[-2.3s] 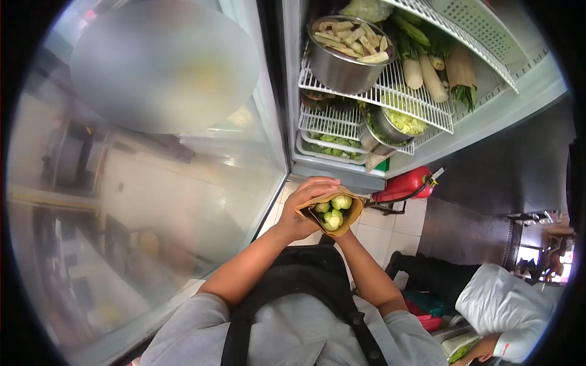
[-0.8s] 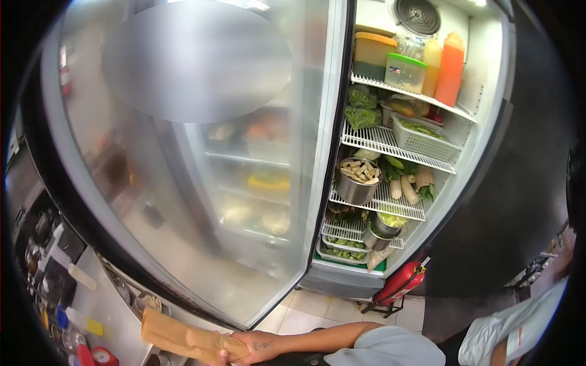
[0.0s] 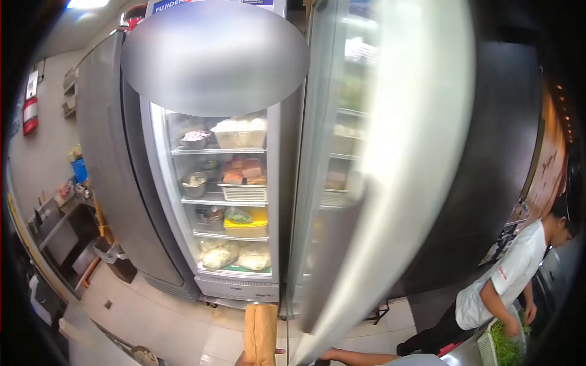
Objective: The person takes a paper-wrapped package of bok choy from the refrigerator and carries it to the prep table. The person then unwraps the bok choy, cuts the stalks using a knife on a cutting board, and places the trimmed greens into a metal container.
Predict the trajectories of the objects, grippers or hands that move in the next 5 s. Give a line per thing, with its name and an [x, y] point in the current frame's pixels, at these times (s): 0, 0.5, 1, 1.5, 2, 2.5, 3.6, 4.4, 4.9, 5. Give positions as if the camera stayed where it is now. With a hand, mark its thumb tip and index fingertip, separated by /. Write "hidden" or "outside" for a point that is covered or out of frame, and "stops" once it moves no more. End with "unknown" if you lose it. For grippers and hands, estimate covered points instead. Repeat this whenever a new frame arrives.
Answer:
brown paper wrapper: [261, 339] [254, 328] [224, 364] hidden hidden hidden hidden hidden hidden hidden
glass refrigerator door: [375, 174] [374, 190] hidden hidden hidden hidden hidden hidden hidden hidden
left hand: [248, 354]/[263, 343] [254, 334]/[260, 324] outside/[222, 362] unknown
right hand: [306, 351]/[307, 349] [376, 318]/[376, 318] [295, 305]/[295, 306] outside unknown

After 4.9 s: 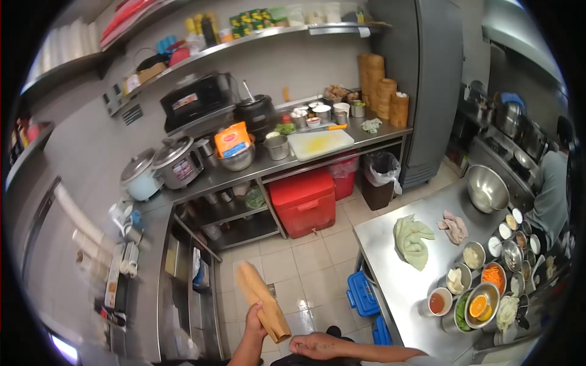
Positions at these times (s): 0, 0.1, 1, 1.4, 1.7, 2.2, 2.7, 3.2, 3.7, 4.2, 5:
brown paper wrapper: [263, 301] [252, 278] [302, 152] [329, 133] [346, 127] [353, 123] [359, 123] [356, 121] [353, 125] [354, 125] [364, 125]
light green cloth: [371, 125] [371, 125] [371, 125] [371, 125] [371, 125] [370, 123] [380, 117] stops
left hand: [259, 301]/[268, 298] [253, 281]/[259, 277] [304, 148]/[306, 149] [332, 129]/[333, 132] [348, 120]/[349, 123] [351, 115]/[352, 120] [352, 117]/[352, 121] [342, 114]/[343, 116] [334, 118]/[334, 120] [339, 129]/[329, 127] [356, 128]/[354, 127]
right hand: [295, 347]/[293, 345] [290, 314]/[288, 313] [354, 200]/[359, 201] [350, 159]/[353, 160] [363, 136]/[366, 138] [370, 126]/[370, 124] [369, 115]/[372, 119] [373, 118]/[377, 119] [379, 123]/[382, 124] [379, 123]/[383, 119] [383, 126]/[384, 128]

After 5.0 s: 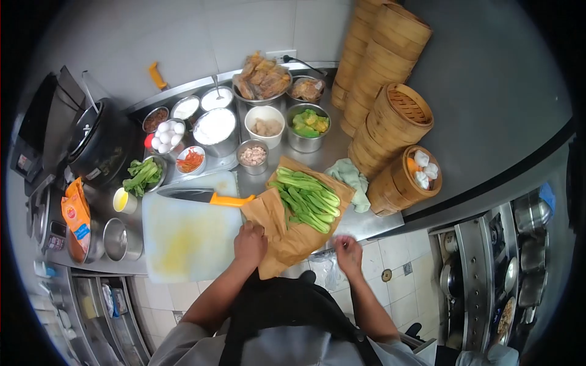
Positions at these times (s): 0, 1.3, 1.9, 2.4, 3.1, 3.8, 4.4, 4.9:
single bok choy head: hidden [302, 197] [166, 222] [132, 246] [152, 252] [153, 251] [152, 251] [153, 239]
orange-handled knife: [207, 197] [207, 197] [207, 197] [188, 195] [183, 261] [188, 276] [181, 266] [207, 264]
left hand: [264, 237]/[262, 231] [305, 204]/[298, 186] [138, 213]/[144, 204] [141, 244]/[133, 235] [171, 249]/[169, 241] [172, 248]/[169, 241] [171, 249]/[168, 242] [167, 251]/[169, 241]
right hand: [338, 237]/[339, 238] [362, 224]/[367, 219] [235, 239]/[238, 230] [201, 200]/[203, 192] [198, 285]/[200, 272] [206, 305]/[206, 291] [195, 293]/[198, 281] [218, 290]/[223, 285]

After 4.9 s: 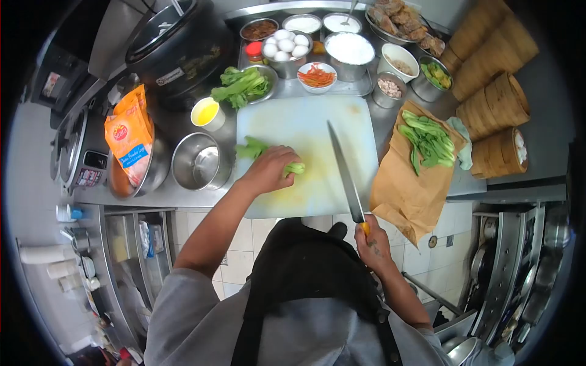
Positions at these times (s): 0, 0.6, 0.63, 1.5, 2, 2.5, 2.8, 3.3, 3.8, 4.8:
single bok choy head: [271, 158] [274, 157] [274, 158] [273, 155] [263, 150] [241, 218] [240, 240] [166, 275] [193, 322] [191, 365]
orange-handled knife: [352, 194] [343, 208] [343, 208] [329, 199] [362, 209] [303, 152] [310, 156] stops
round steel container: [201, 162] [201, 162] [201, 162] [201, 162] [201, 162] [201, 162] [201, 162] [201, 162] [201, 162] [186, 334]
left hand: [291, 175]/[297, 162] [286, 179]/[297, 169] [286, 179]/[297, 169] [284, 179]/[295, 169] [282, 165]/[283, 147] [216, 194]/[228, 184] [211, 221]/[227, 207] [151, 265]/[155, 263] [179, 321]/[181, 320] [182, 361]/[183, 363]
right hand: [360, 226]/[361, 220] [366, 230]/[377, 234] [365, 229]/[376, 232] [340, 215]/[351, 218] [371, 238]/[377, 237] [301, 195]/[306, 171] [227, 236]/[225, 221] [213, 177]/[226, 186] [199, 221]/[198, 216] [159, 342]/[159, 338]

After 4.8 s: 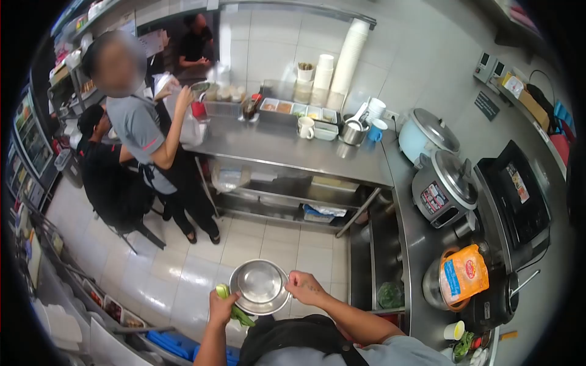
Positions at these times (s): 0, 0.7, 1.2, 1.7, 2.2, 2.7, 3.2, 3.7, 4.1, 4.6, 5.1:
single bok choy head: [233, 306] [257, 246] [272, 210] [333, 173] [359, 161] [367, 169] [390, 184] [404, 235] [402, 355] outside outside
round steel container: [260, 286] [250, 226] [292, 196] [353, 186] [384, 174] [379, 173] [392, 223] [386, 284] [376, 364] outside outside
white paper towel: hidden hidden hidden hidden hidden hidden [413, 185] [406, 269] outside hidden hidden
left hand: [237, 292]/[232, 289] [230, 235]/[224, 237] [278, 197]/[273, 195] [340, 180]/[331, 178] [367, 165]/[358, 163] [373, 164]/[370, 163] [396, 187]/[393, 185] [409, 242]/[404, 237] [399, 364]/[400, 359] outside outside
right hand: [285, 282]/[293, 284] [299, 200]/[300, 202] [427, 211]/[425, 211] [485, 221]/[488, 226] [481, 229]/[484, 233] [488, 225]/[487, 228] [404, 194]/[406, 193] [394, 276]/[397, 277] [385, 365]/[390, 363] outside unknown

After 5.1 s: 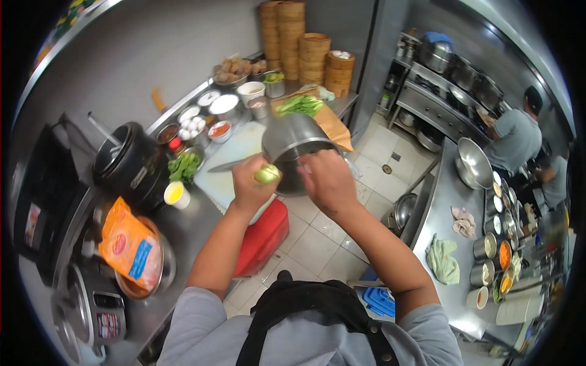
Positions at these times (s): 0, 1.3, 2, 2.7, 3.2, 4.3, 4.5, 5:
single bok choy head: [267, 175] [359, 211] [292, 247] [317, 242] [353, 264] [376, 250] [371, 253] [388, 266]
round steel container: [298, 151] [386, 212] [322, 239] [349, 246] [361, 237] [391, 225] [389, 225] [399, 241]
white paper towel: hidden [434, 306] [391, 296] [349, 283] [354, 279] [386, 273] [384, 275] [393, 285]
left hand: [276, 167]/[264, 172] [368, 207]/[365, 208] [299, 239]/[295, 236] [332, 228]/[327, 228] [366, 243]/[367, 244] [381, 225]/[384, 226] [378, 229]/[377, 225] [400, 259]/[403, 247]
right hand: [307, 173]/[307, 161] [447, 294]/[445, 294] [451, 257]/[463, 253] [358, 261]/[357, 267] [369, 256]/[367, 256] [401, 247]/[398, 243] [397, 251]/[397, 246] [407, 262]/[405, 260]

